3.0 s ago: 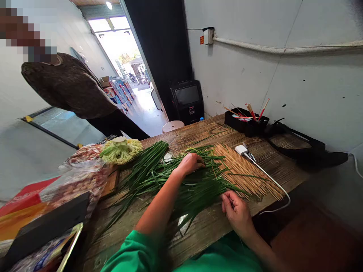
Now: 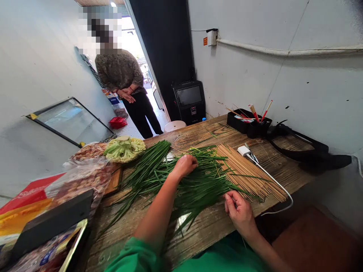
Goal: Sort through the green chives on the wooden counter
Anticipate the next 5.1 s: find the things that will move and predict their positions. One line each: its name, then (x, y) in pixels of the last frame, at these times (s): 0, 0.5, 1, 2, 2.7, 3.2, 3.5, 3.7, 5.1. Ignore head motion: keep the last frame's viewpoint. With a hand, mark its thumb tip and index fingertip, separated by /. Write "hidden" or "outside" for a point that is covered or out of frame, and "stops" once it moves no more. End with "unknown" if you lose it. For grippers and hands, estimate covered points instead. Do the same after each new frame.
green chives on a bamboo skewer: (204, 193) (207, 191) (207, 191) (208, 190) (209, 191) (210, 191) (211, 191) (218, 176) (196, 199)
left hand: (196, 165)/(198, 166) (211, 165)/(214, 166) (214, 165)/(216, 167) (214, 166)/(215, 168) (201, 163)/(199, 164) (171, 160)/(171, 159) (213, 198)/(217, 169) (206, 200)/(206, 191) (175, 203)/(176, 203)

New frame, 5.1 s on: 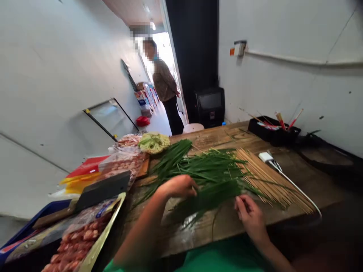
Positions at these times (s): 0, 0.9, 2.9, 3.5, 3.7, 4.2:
left hand: (196, 195)/(196, 196) (218, 181)/(217, 180) (218, 163)/(220, 165) (218, 168)/(218, 168) (216, 169)/(217, 167) (218, 169)/(219, 171)

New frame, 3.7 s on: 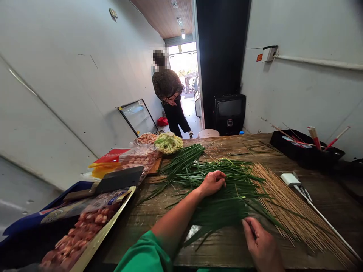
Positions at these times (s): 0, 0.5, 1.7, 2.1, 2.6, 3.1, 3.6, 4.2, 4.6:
left hand: (224, 182)/(226, 180) (227, 182)/(229, 184) (226, 176)/(229, 175) (230, 181)/(232, 182) (232, 182)/(233, 183) (231, 181)/(233, 181) (232, 182)/(233, 182) (231, 181)/(233, 182) (233, 192)/(237, 191)
right hand: (242, 223)/(240, 226) (241, 216)/(239, 219) (243, 214)/(243, 216) (243, 216)/(240, 221) stops

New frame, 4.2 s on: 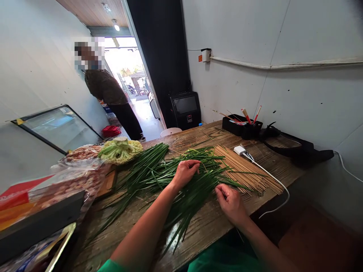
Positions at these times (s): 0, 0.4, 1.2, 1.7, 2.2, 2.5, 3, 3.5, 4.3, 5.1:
green chives on a bamboo skewer: (197, 191) (198, 191) (204, 193) (203, 193) (204, 192) (205, 192) (205, 189) stops
left hand: (200, 164)/(202, 164) (203, 172)/(207, 171) (202, 164)/(201, 164) (205, 166)/(203, 166) (201, 162)/(202, 163) (207, 156)/(208, 156) (209, 160)/(210, 162) (211, 160)/(212, 161) (211, 164)/(211, 165) (211, 164)/(211, 166)
right hand: (216, 188)/(215, 194) (217, 188)/(216, 194) (223, 191)/(221, 198) (223, 192)/(221, 197) unknown

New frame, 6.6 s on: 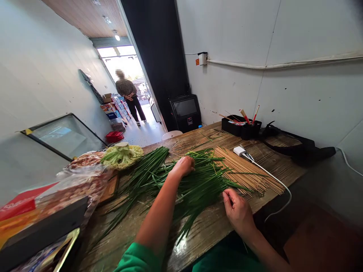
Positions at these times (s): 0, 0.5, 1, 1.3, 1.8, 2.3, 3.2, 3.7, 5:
left hand: (194, 171)/(194, 170) (198, 165)/(199, 166) (210, 165)/(209, 166) (212, 166)/(211, 166) (212, 165)/(212, 166) (212, 166)/(212, 167) (204, 170)/(204, 170) (208, 167)/(209, 167) (212, 165)/(211, 165)

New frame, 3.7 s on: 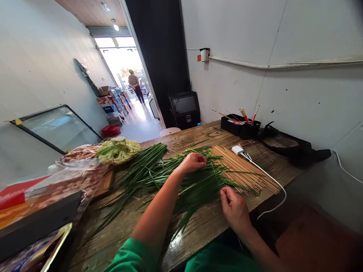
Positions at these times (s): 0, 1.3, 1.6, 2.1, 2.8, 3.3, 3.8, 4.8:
left hand: (206, 165)/(207, 165) (210, 164)/(209, 163) (211, 164)/(209, 164) (211, 166)/(210, 165) (200, 169)/(201, 168) (201, 165)/(202, 166) (209, 162)/(211, 160) (214, 162)/(214, 166)

